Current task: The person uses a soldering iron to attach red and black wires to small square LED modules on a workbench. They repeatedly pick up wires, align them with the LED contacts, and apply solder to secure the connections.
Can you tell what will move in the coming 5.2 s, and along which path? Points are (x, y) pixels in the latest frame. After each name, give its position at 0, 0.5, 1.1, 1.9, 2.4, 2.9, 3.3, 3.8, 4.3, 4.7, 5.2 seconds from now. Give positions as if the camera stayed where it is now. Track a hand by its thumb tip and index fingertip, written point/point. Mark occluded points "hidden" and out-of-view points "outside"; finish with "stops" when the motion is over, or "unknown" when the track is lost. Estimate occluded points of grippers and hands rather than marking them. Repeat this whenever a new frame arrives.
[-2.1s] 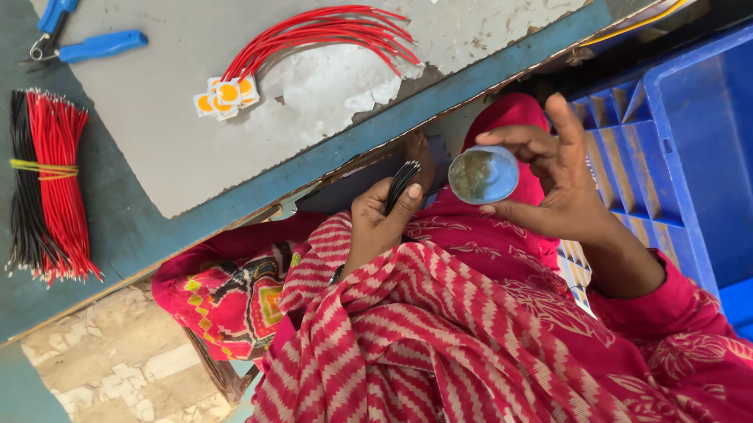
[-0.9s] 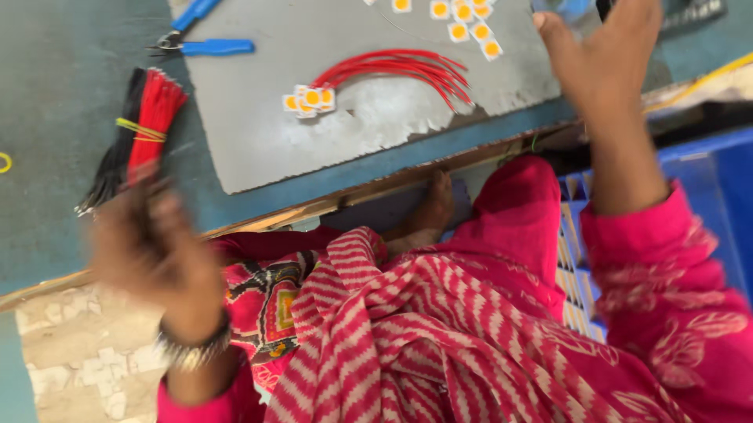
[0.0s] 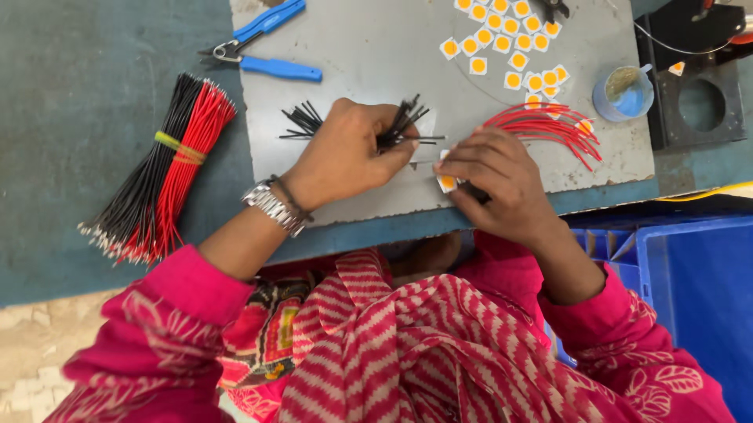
small bunch of black wires: (356, 129) (306, 99) (323, 135) (327, 140) (312, 137) (312, 134) (325, 128) (333, 126) stops
yellow and blue soldering iron: hidden hidden hidden hidden hidden hidden (750, 165) (564, 152) (553, 146) (546, 149) (554, 138)
bunch of LED modules with red wires: (488, 143) (482, 124) stops
square LED module with red wire: hidden (398, 110) (403, 131) stops
left hand: (405, 147)/(400, 138) (364, 114)/(363, 111) (378, 158)/(381, 141) (376, 173)/(380, 150) (360, 175)/(360, 157) (359, 171)/(363, 152) (374, 167)/(381, 141) (382, 165)/(390, 135) (383, 162)/(396, 127) stops
right hand: (450, 188)/(442, 167) (414, 159)/(409, 122) (421, 170)/(412, 144) (430, 174)/(421, 155) outside outside (717, 165)/(714, 168) (522, 138)/(527, 130) (507, 135)/(512, 125) (498, 137)/(504, 130) (506, 128)/(509, 117)

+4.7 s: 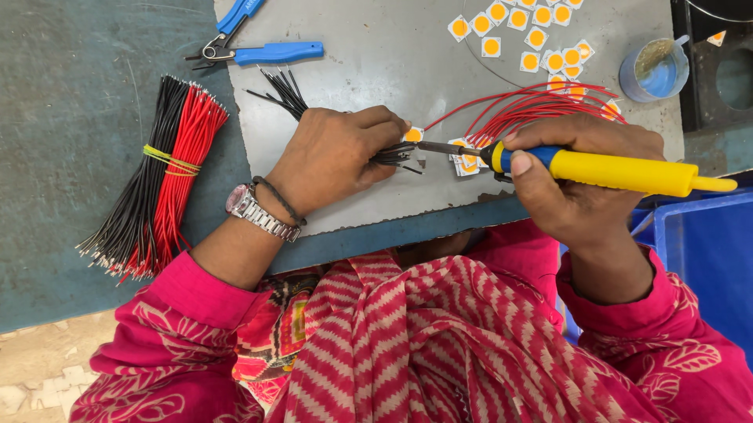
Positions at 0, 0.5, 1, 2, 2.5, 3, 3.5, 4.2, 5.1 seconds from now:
small bunch of black wires: (335, 132) (336, 131) (335, 131) (312, 89) (332, 112) (330, 130) (342, 145) (343, 144) (348, 142)
yellow and blue soldering iron: (571, 165) (579, 152) (581, 152) (474, 106) (470, 97) (485, 96) (478, 108) (622, 122) (592, 175)
square LED module with red wire: (413, 135) (413, 135) (413, 135) (400, 88) (408, 97) stops
square LED module with red wire: hidden hidden hidden hidden (415, 135) (432, 136) (426, 140) stops
left hand: (390, 167)/(402, 130) (392, 165)/(403, 130) (393, 164)/(402, 129) (374, 89)/(357, 88) (388, 123)/(391, 91) (386, 148)/(385, 134) (392, 181)/(398, 155) (400, 174)/(411, 145) (403, 176)/(404, 150)
right hand: (517, 151)/(524, 141) (526, 140)/(529, 126) (534, 139)/(540, 133) (434, 168)/(453, 111) (427, 153)/(446, 105) (432, 148)/(463, 98) (432, 152)/(459, 113) (615, 147)/(630, 92) (550, 165)/(554, 150)

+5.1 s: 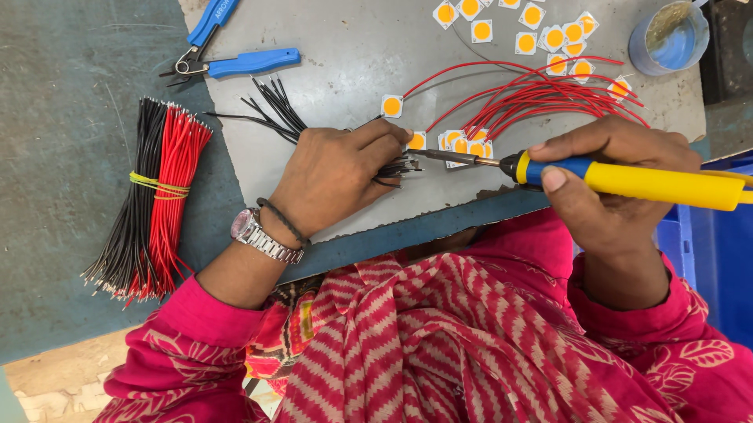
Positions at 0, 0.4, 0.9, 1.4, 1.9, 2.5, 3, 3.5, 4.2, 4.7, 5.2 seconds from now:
small bunch of black wires: (335, 147) (335, 148) (336, 149) (335, 149) (313, 122) (324, 133) (338, 150) (346, 160) (341, 160) (338, 158) (343, 153)
yellow and blue soldering iron: (588, 175) (580, 175) (581, 170) (636, 156) (510, 123) (500, 112) (473, 107) (482, 114) (555, 138) (634, 186) (595, 180)
square LED module with red wire: (415, 141) (415, 141) (415, 141) (415, 141) (403, 92) (406, 101) stops
square LED module with red wire: hidden hidden hidden hidden hidden (444, 150) (429, 148) (428, 147) (423, 153) stops
left hand: (395, 178)/(394, 152) (396, 182)/(394, 154) (399, 182)/(395, 153) (396, 181)/(395, 150) (375, 127)/(369, 109) (384, 142)/(381, 131) (392, 178)/(394, 155) (407, 189)/(405, 167) (401, 195)/(408, 157) (400, 194)/(403, 157) (403, 190)/(412, 147)
right hand: (543, 167)/(548, 148) (528, 163)/(532, 149) (533, 160)/(538, 142) (616, 144)/(607, 134) (467, 170)/(484, 121) (449, 159)/(470, 112) (434, 146)/(447, 110) (443, 155)/(460, 113) (533, 152)/(548, 129) (609, 180)/(607, 155) (544, 173)/(549, 150)

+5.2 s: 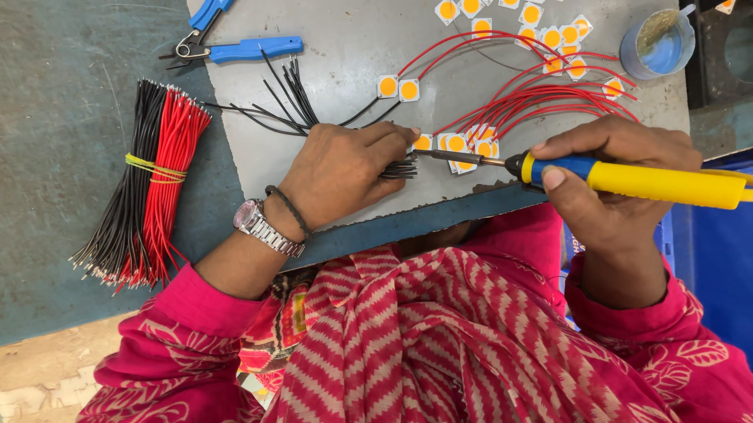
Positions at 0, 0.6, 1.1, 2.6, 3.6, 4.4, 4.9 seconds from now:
small bunch of black wires: (341, 145) (343, 143) (344, 143) (312, 99) (308, 196) (320, 196) (322, 198)
yellow and blue soldering iron: (594, 175) (608, 152) (595, 153) (481, 104) (436, 126) (448, 122) (445, 133)
square LED module with red wire: hidden hidden hidden (423, 141) (400, 174) (404, 177) (401, 188)
left hand: (401, 184)/(411, 140) (402, 183)/(413, 137) (404, 180)/(413, 137) (373, 88)/(367, 84) (365, 190)/(369, 174) (380, 198)/(376, 188) (380, 199)/(375, 188)
right hand: (543, 167)/(548, 144) (570, 145)/(567, 133) (554, 144)/(552, 133) (451, 142)/(453, 107) (404, 176)/(415, 131) (411, 173)/(425, 126) (410, 176)/(424, 137)

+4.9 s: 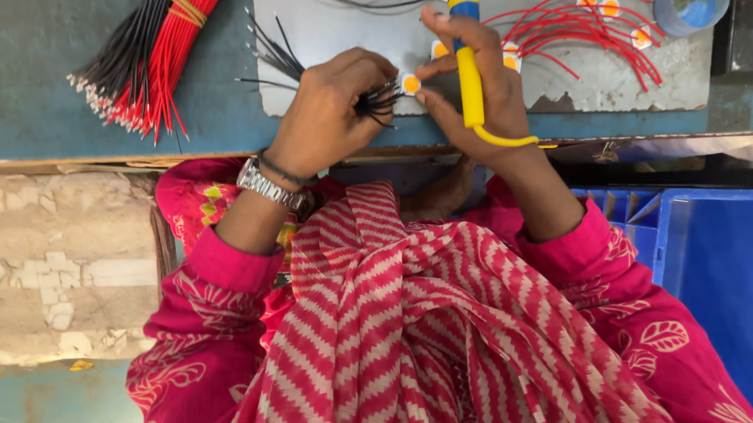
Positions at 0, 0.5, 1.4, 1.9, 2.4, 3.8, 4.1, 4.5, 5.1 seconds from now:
small bunch of black wires: (327, 87) (339, 69) (304, 100) (292, 102) (287, 105) (290, 103) (290, 102) (300, 98) (333, 98)
yellow and blue soldering iron: (466, 41) (473, 37) outside outside outside outside outside outside (739, 84)
square LED module with red wire: (411, 85) (416, 66) (434, 76) stops
left hand: (387, 105)/(383, 87) (392, 80)/(406, 50) (363, 133)/(359, 118) (351, 131)/(343, 125) (346, 131)/(337, 127) (351, 131)/(344, 128) (350, 133)/(345, 128) (361, 131)/(356, 122) (395, 130)/(404, 99)
right hand: (421, 96)/(445, 33) (429, 72)/(454, 5) outside outside outside (745, 114)/(749, 107) (745, 114)/(748, 109) outside outside

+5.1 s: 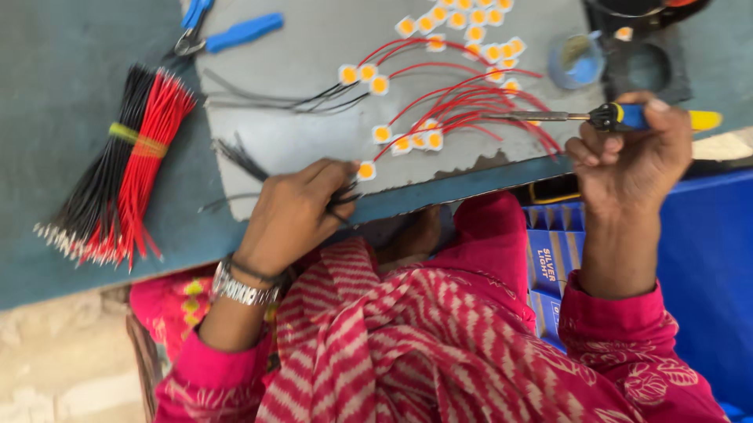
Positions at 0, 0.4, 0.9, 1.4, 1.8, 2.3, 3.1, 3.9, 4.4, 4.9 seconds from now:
small bunch of black wires: (285, 186) (293, 182) (296, 181) (295, 183) (290, 187) (286, 188) (251, 180) (264, 181) (275, 187) (275, 189)
yellow and blue soldering iron: (618, 116) (537, 163) (507, 169) (498, 176) (494, 178) (507, 174) (505, 110) (396, 128) (400, 135) (433, 138)
square LED module with red wire: (366, 170) (366, 170) (366, 170) (366, 170) (366, 170) (366, 170) (289, 100) (290, 93) stops
square LED module with red wire: (381, 134) (381, 134) (381, 134) (381, 134) (381, 134) (381, 134) (381, 134) (368, 162) (366, 168) (363, 173)
left hand: (348, 201)/(350, 174) (358, 196)/(359, 164) (365, 198)/(361, 165) (366, 201)/(361, 163) (364, 201)/(357, 174) (357, 202)/(353, 178) (305, 144)/(289, 131) (326, 165)/(324, 148) (342, 197)/(341, 178) (343, 198)/(350, 172)
right hand: (657, 104)/(630, 108) (517, 162)/(517, 152) (478, 167)/(481, 153) (468, 174)/(473, 164) (465, 177)/(470, 166) (478, 171)/(482, 159) (484, 134)/(485, 97) (376, 163)/(371, 133) (375, 177)/(377, 137) (409, 167)/(411, 132)

